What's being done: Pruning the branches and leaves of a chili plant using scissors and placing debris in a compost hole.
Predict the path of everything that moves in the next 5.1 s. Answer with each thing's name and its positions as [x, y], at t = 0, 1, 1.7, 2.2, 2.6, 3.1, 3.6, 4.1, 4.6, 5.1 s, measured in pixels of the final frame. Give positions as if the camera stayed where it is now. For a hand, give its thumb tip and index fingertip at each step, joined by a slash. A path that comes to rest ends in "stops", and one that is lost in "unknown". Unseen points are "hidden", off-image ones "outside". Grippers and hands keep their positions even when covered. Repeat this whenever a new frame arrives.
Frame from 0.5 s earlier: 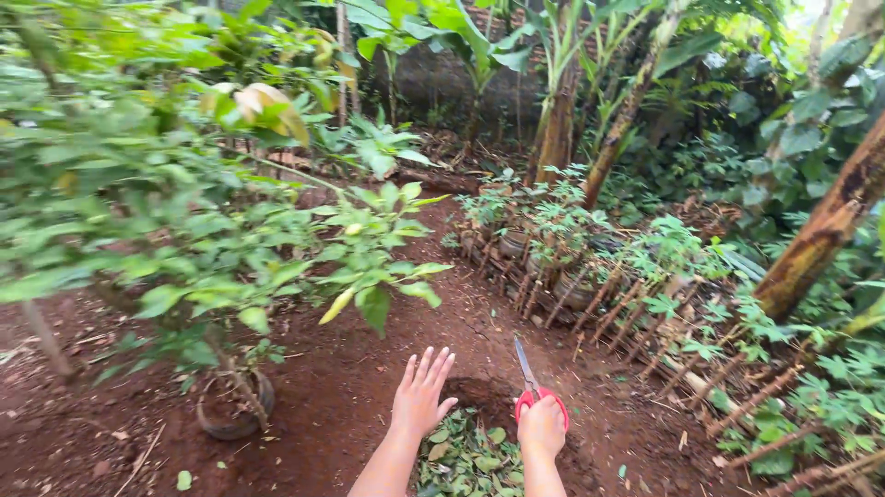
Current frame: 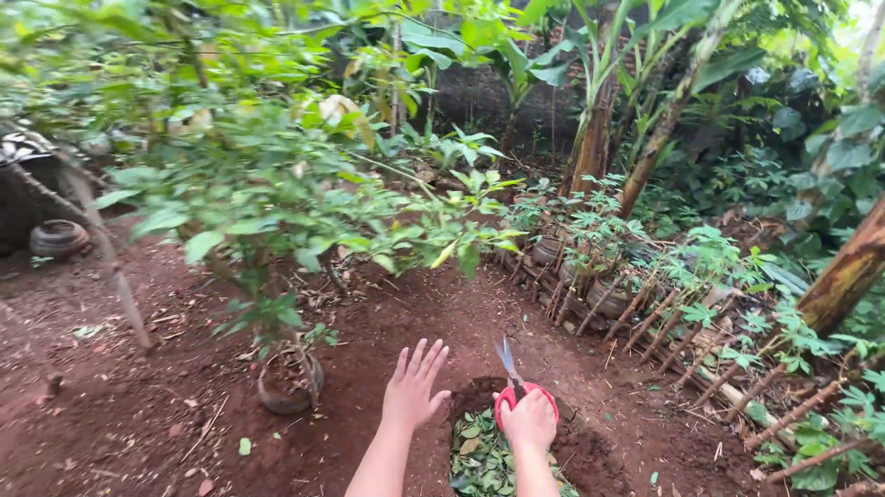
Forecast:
red-handled scissors: [516, 385] [443, 401] [421, 416] [408, 443] [397, 447] [389, 447] [395, 451] [401, 464] [504, 484] outside
left hand: [449, 392]/[444, 345] [339, 435]/[331, 383] [274, 472]/[255, 420] outside/[218, 467] outside/[218, 479] outside/[213, 480] outside outside/[267, 488] outside/[375, 457] outside
right hand: [497, 393]/[536, 396] [422, 417]/[464, 413] [408, 432]/[444, 426] [392, 465]/[429, 449] [384, 468]/[419, 450] [384, 468]/[408, 442] [391, 477]/[412, 444] [394, 493]/[423, 461] outside/[528, 488] outside

